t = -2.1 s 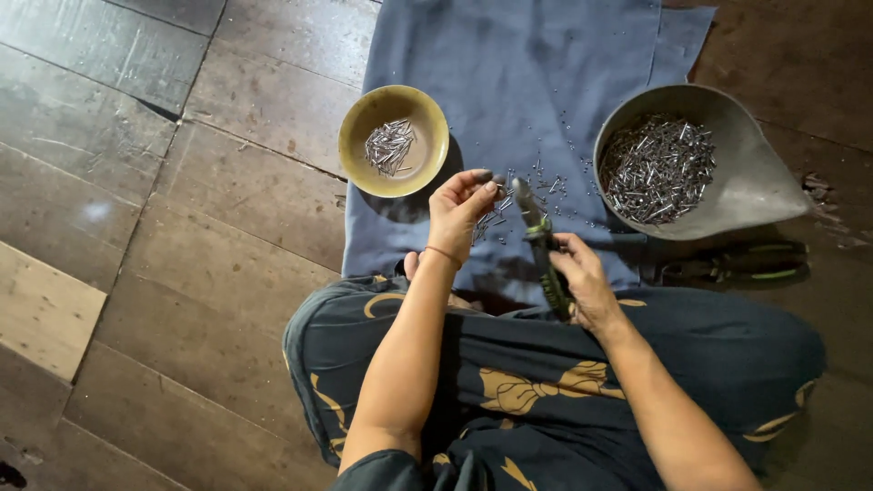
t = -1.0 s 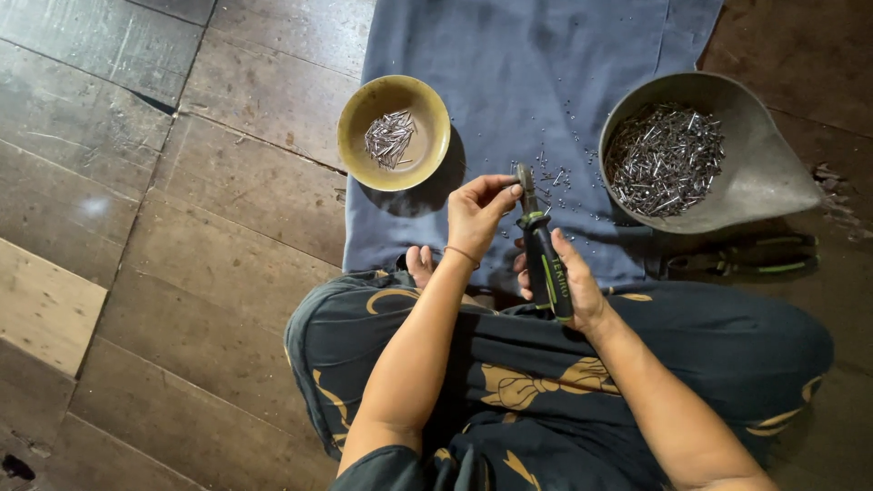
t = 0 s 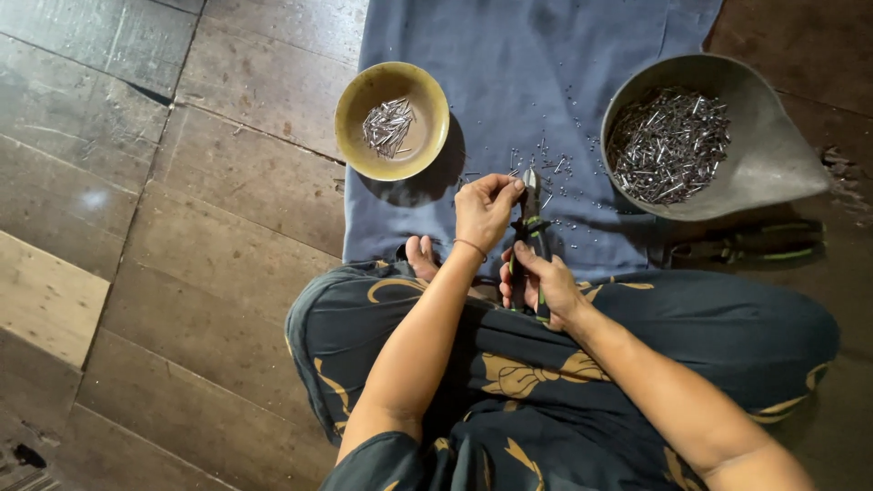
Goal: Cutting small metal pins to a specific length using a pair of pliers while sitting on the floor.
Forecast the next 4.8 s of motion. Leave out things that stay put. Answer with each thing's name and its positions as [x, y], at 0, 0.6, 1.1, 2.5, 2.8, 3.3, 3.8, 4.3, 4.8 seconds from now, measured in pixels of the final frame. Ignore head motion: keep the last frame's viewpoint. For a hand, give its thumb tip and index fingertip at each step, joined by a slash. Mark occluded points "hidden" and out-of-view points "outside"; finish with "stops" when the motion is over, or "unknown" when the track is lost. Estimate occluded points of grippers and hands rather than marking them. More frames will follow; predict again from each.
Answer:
black and green cutting pliers: [531, 240] [530, 231] [532, 228] [527, 234] [548, 223] [547, 224] [544, 221] [534, 223] [527, 231]
left hand: [519, 183]/[520, 184] [512, 178]/[514, 180] [514, 174]/[513, 174] [510, 179]/[510, 178] [434, 143]/[402, 131] [485, 193]/[479, 187] [499, 183]/[497, 178] [494, 167]/[496, 165] [502, 172]/[503, 167]
right hand: [515, 240]/[502, 255] [512, 239]/[509, 263] [534, 231]/[513, 245] [507, 250]/[505, 261] [527, 233]/[524, 240] [520, 235]/[524, 246] [550, 237]/[535, 230] [541, 233]/[535, 227] [531, 241]/[527, 230]

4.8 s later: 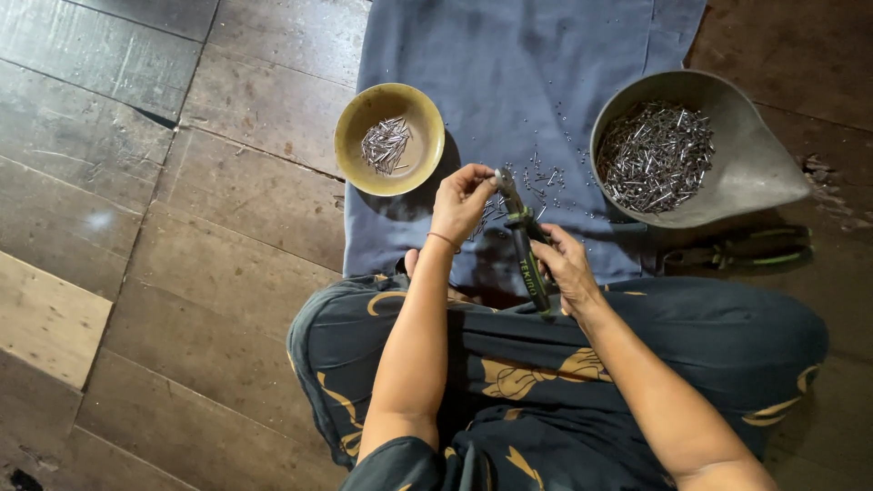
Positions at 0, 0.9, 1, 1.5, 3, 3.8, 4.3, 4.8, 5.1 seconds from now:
small metal pins: [495, 179] [509, 181] [510, 183] [517, 189] [512, 181] [508, 179] [508, 184] [515, 189] [509, 193]
left hand: [498, 180]/[499, 175] [510, 183]/[508, 180] [509, 185]/[509, 182] [514, 192]/[513, 191] [516, 178]/[518, 182] [516, 181]/[514, 174] [513, 186]/[509, 181] [517, 192]/[513, 188] [510, 198]/[509, 198]
right hand: [528, 246]/[524, 235] [558, 218]/[509, 240] [565, 219]/[503, 235] [523, 235]/[500, 253] [543, 239]/[533, 224] [542, 227]/[510, 227] [547, 221]/[509, 227] [512, 242]/[505, 255] [505, 257]/[501, 267]

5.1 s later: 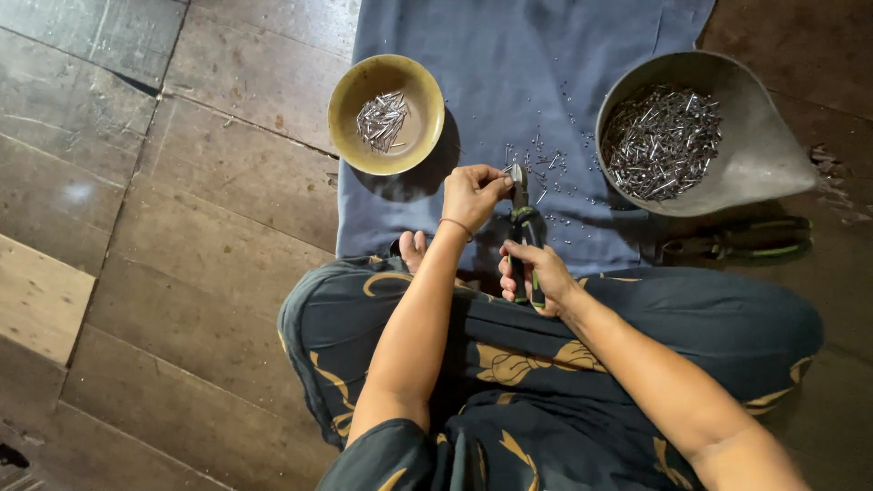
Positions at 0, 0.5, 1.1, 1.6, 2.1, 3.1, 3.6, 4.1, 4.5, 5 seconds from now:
black and green cutting pliers: [524, 229] [541, 214] [545, 213] [543, 212] [551, 207] [550, 208] [532, 209] [523, 219] [527, 216] [531, 216]
small metal pins: hidden hidden hidden [492, 162] [487, 172] [495, 170] [499, 169] [497, 156] [508, 159] [514, 160]
left hand: [510, 181]/[509, 181] [430, 129]/[403, 118] [487, 193]/[484, 191] [489, 161]/[494, 158] [493, 173]/[494, 166] [462, 205]/[465, 197] [499, 171]/[490, 141] [490, 156]/[473, 135] [505, 165]/[490, 145] [514, 164]/[510, 158]
right hand: [503, 243]/[499, 252] [517, 226]/[517, 240] [518, 229]/[521, 232] [538, 210]/[527, 224] [556, 224]/[538, 212] [557, 223]/[539, 215] [537, 217]/[533, 210] [531, 228]/[524, 213] [538, 217]/[522, 222] [540, 216]/[515, 235]

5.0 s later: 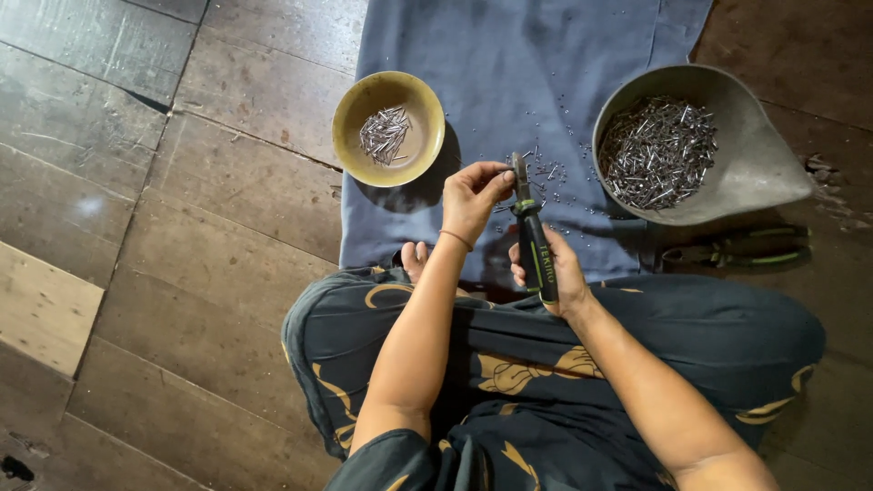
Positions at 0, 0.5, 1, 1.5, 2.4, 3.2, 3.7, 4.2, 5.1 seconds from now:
black and green cutting pliers: [531, 225] [528, 226] [526, 232] [527, 238] [529, 232] [526, 233] [529, 237] [526, 243] [534, 244]
small metal pins: [513, 170] [512, 175] [520, 181] [521, 184] [517, 177] [520, 187] [523, 189] [517, 192] [512, 198]
left hand: [514, 175]/[509, 168] [510, 176]/[508, 171] [519, 180]/[514, 178] [521, 187]/[517, 190] [518, 179]/[516, 178] [519, 190]/[514, 181] [523, 193]/[519, 188] stops
right hand: [540, 224]/[515, 244] [549, 218]/[499, 229] [541, 222]/[499, 235] [508, 244]/[501, 256] [531, 241]/[511, 234] [538, 221]/[503, 237] [512, 240]/[502, 256] [505, 254]/[501, 267] [542, 257]/[546, 233]

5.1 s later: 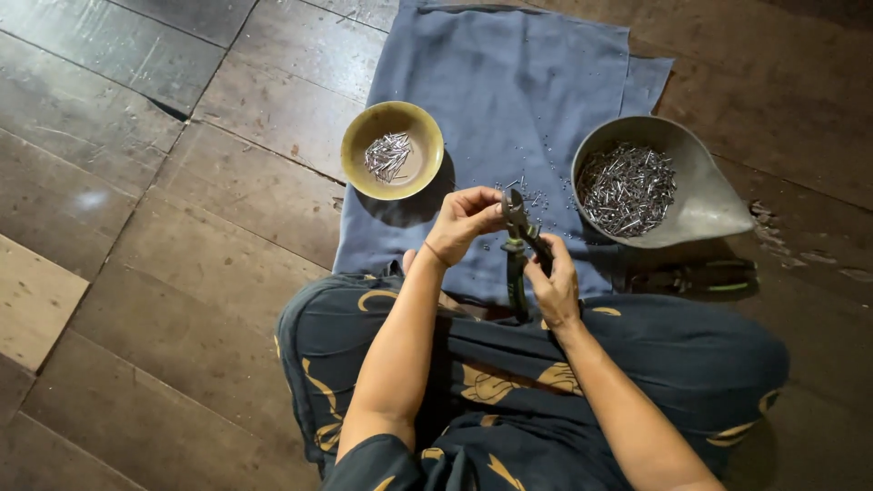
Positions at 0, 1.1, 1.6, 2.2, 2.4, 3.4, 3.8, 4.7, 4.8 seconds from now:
small metal pins: hidden hidden hidden hidden hidden [481, 194] [485, 192] [503, 196] [504, 195]
left hand: [509, 205]/[510, 201] [507, 205]/[502, 202] [502, 210]/[501, 210] [455, 195]/[454, 185] [472, 229]/[474, 213] [480, 196]/[480, 180] [485, 195]/[474, 164] [509, 204]/[503, 186] [505, 198]/[501, 189]
right hand: [527, 263]/[531, 242] [521, 242]/[492, 261] [496, 259]/[491, 273] [512, 251]/[513, 264] [511, 255]/[513, 269] [533, 253]/[522, 240] [514, 255]/[514, 242] [533, 234]/[504, 246] [528, 240]/[505, 253]

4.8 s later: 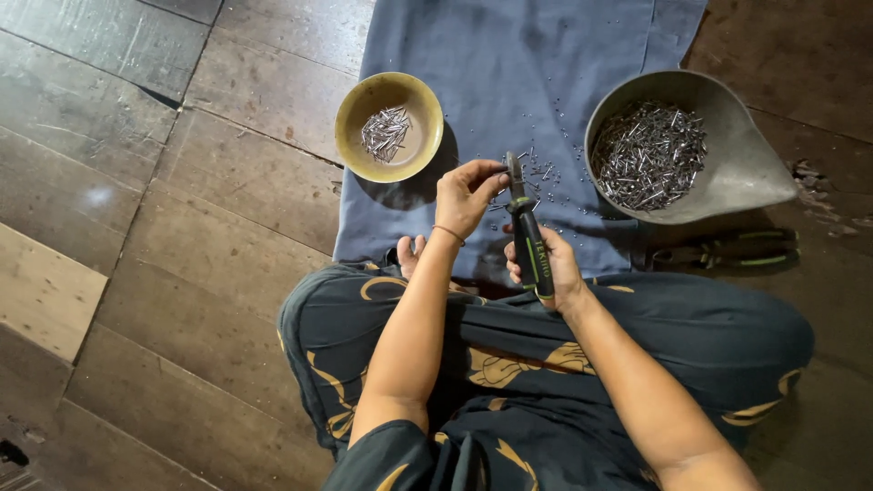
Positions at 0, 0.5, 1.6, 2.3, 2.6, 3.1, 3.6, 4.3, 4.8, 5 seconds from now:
left hand: [508, 176]/[504, 166] [508, 171]/[508, 169] [509, 182]/[508, 179] [513, 184]/[513, 183] [504, 182]/[506, 184] [467, 176]/[467, 168] [476, 202]/[478, 197] [483, 171]/[487, 163] [495, 175]/[495, 168] [494, 171]/[496, 161]
right hand: [534, 221]/[510, 236] [532, 229]/[509, 245] [543, 215]/[492, 233] [511, 236]/[494, 251] [503, 249]/[496, 259] [519, 233]/[514, 242] [514, 235]/[514, 246] [515, 239]/[515, 229] [526, 220]/[518, 237] [533, 216]/[504, 229]

